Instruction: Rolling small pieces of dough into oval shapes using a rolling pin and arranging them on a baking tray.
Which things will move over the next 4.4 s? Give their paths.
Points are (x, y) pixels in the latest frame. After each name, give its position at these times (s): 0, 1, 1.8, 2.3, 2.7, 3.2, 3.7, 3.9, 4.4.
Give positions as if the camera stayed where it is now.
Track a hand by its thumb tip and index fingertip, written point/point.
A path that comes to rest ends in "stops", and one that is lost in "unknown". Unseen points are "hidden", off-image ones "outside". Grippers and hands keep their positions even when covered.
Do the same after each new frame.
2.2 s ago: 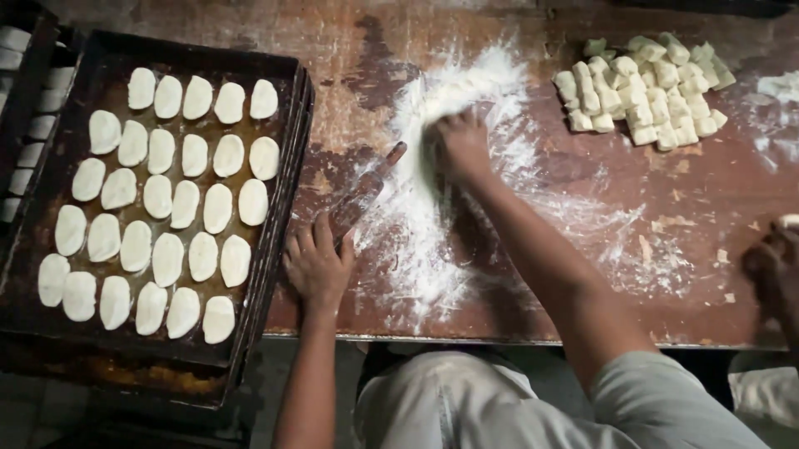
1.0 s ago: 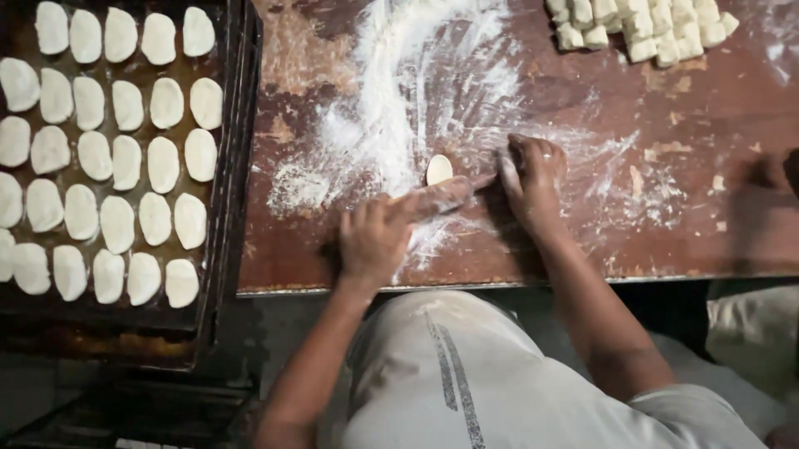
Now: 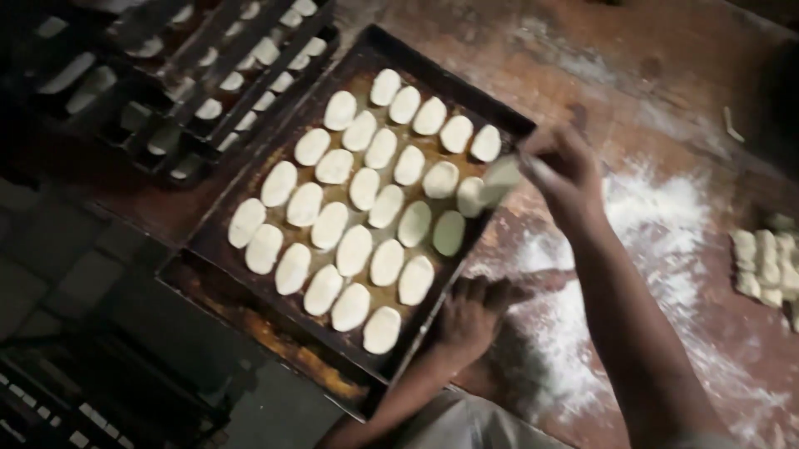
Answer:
wooden rolling pin: (524, 286) (547, 277) (547, 277) (547, 277) (547, 277) (547, 277) (547, 277) (542, 275) (514, 254)
dark metal baking tray: (362, 206) (362, 206) (405, 220) (430, 295) (343, 276) outside hidden hidden hidden
small dough piece: (499, 178) (439, 83) (465, 138) (496, 220) hidden hidden hidden hidden hidden
left hand: (502, 310)/(507, 280) (500, 354)/(488, 323) (382, 349)/(374, 370) outside/(430, 432) outside outside (419, 275)/(419, 266) (525, 307)/(520, 270) (497, 283)/(486, 264)
right hand: (527, 163)/(533, 149) (632, 358)/(636, 351) (633, 361)/(633, 352) (636, 358)/(631, 348) (627, 356)/(624, 342) (644, 373)/(647, 360) (620, 387)/(629, 373) (625, 401)/(636, 380) outside

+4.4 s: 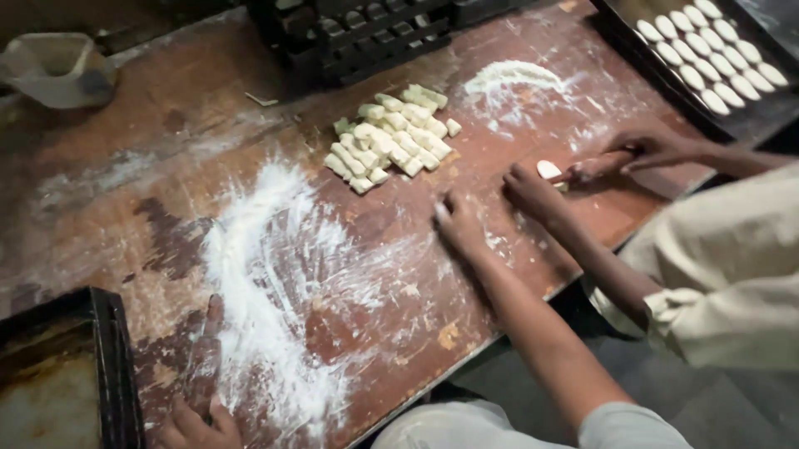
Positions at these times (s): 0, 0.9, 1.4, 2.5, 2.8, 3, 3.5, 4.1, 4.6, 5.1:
wooden rolling pin: (206, 364) (220, 350) (222, 351) (221, 357) (328, 336) (335, 313) (280, 347) (259, 341) (258, 345) (242, 359)
small dough piece: hidden (324, 336) hidden (295, 341) (313, 338) (313, 338) (338, 331) outside outside outside
left hand: (214, 403)/(183, 409) (225, 383)/(190, 378) (228, 392)/(191, 381) (225, 400)/(186, 387) (302, 373)/(280, 352) (305, 328)/(297, 339) (279, 394)/(251, 370) (247, 400)/(220, 380) (236, 403)/(229, 392) (254, 391)/(215, 387)
right hand: (436, 207)/(441, 203) (347, 317)/(343, 311) (353, 346)/(340, 336) (330, 317)/(327, 298) (364, 277)/(366, 253) (365, 265)/(363, 242) (353, 303)/(350, 291) outside (218, 437)/(205, 419) (430, 186)/(436, 182)

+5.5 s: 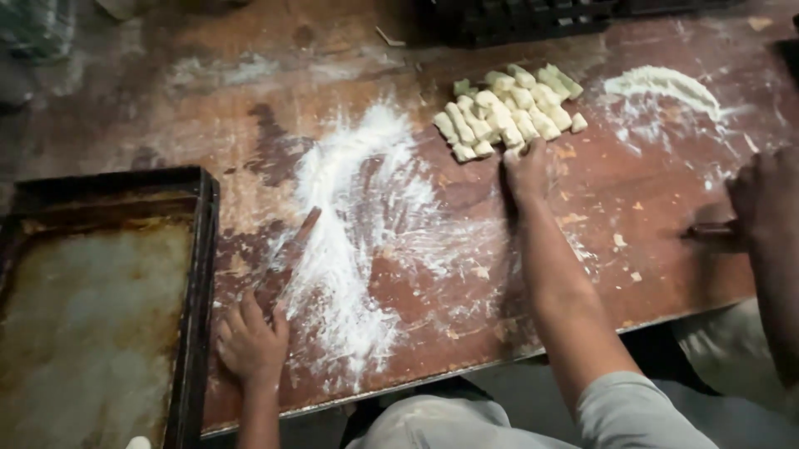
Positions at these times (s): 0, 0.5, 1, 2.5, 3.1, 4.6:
wooden rolling pin: (276, 274) (271, 260) (262, 264) (325, 294) (385, 300) (284, 273)
small dough piece: (513, 152) (388, 260) (340, 330) outside stops
left hand: (279, 305)/(246, 289) (271, 296)/(238, 278) (259, 301)/(228, 280) (302, 326)/(280, 300) (362, 322)/(349, 293) (274, 304)/(250, 283)
right hand: (511, 150)/(529, 145) (425, 245)/(423, 232) (375, 328)/(368, 315) (415, 262)/(417, 247) (433, 239)/(441, 222) (346, 275)/(349, 264)

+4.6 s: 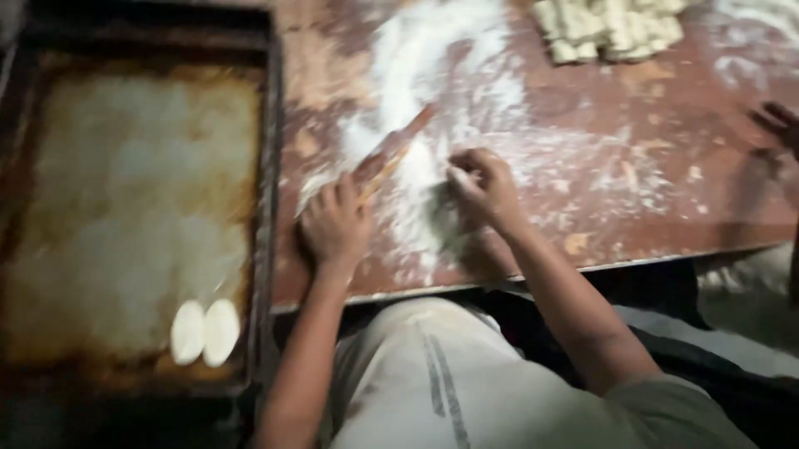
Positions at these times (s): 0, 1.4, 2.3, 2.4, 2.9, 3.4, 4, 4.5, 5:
wooden rolling pin: (378, 167) (374, 166) (364, 162) (366, 167) (456, 198) (461, 197) (371, 166) (375, 171) (350, 154)
small dough piece: hidden (473, 150) (429, 175) (440, 197) (451, 186) (463, 175) (438, 174) (145, 354) (174, 345)
left hand: (366, 198)/(344, 174) (364, 199)/(337, 175) (363, 195)/(332, 177) (363, 196)/(334, 178) (433, 220)/(418, 193) (438, 218)/(432, 186) (364, 200)/(339, 176) (373, 211)/(343, 176) (344, 192)/(315, 169)
right hand: (450, 173)/(451, 162) (464, 180)/(460, 167) (425, 177)/(431, 164) (441, 189)/(445, 176) (508, 146)/(513, 130) (507, 152)/(509, 136) (439, 157)/(440, 150) (156, 314)/(150, 300) (459, 142)/(459, 138)

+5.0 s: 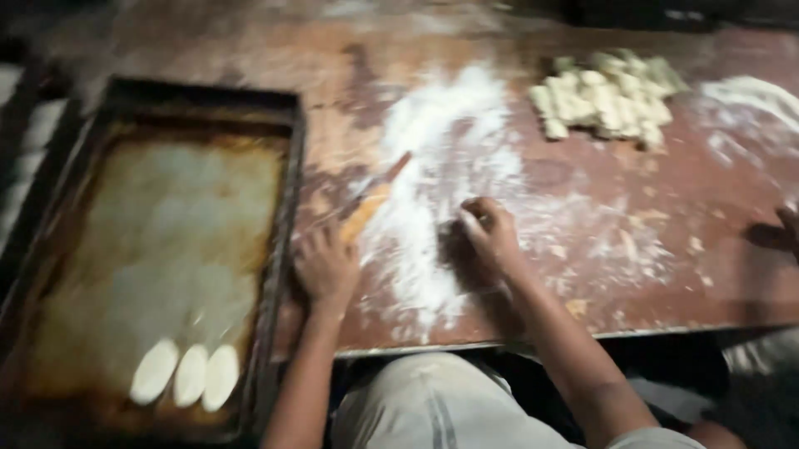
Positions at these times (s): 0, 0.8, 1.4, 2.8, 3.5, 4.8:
wooden rolling pin: (365, 211) (370, 197) (361, 209) (462, 226) (384, 228) (377, 216)
small dough piece: hidden hidden (495, 250) (471, 246) (474, 241) (132, 342)
left hand: (354, 243)/(331, 219) (359, 225)/(338, 199) (351, 235)/(329, 211) (440, 228)/(422, 229) (367, 256)/(356, 234) (364, 249)/(346, 225)
right hand: (462, 213)/(464, 209) (517, 213)/(513, 212) (494, 265)/(489, 255) (519, 201)/(532, 184) (482, 232)/(488, 222) (529, 202)/(530, 197)

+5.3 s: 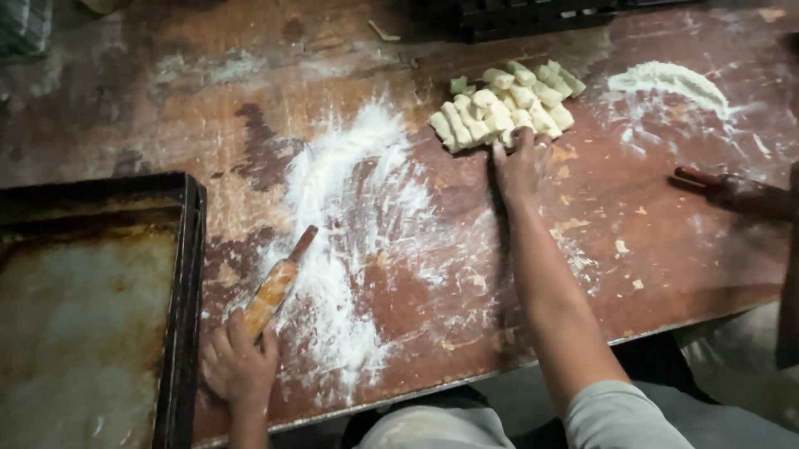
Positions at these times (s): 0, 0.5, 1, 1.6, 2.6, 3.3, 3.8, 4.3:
wooden rolling pin: (270, 297) (261, 287) (252, 293) (247, 289) (385, 270) (277, 295) (282, 288) (289, 280)
small dough piece: (508, 138) (452, 220) (403, 207) (343, 191) (399, 289) (384, 283) (181, 350) outside
left hand: (268, 325)/(236, 311) (258, 316)/(224, 301) (246, 325)/(214, 305) (251, 321)/(212, 310) (359, 280)/(345, 278) (274, 331)/(246, 310) (268, 321)/(244, 309) (234, 324)/(219, 314)
right hand: (498, 143)/(520, 130) (456, 220)/(451, 211) (376, 284)/(370, 275) (352, 207)/(340, 198) (441, 233)/(451, 212) (386, 271)/(388, 256) (184, 330)/(182, 316) outside

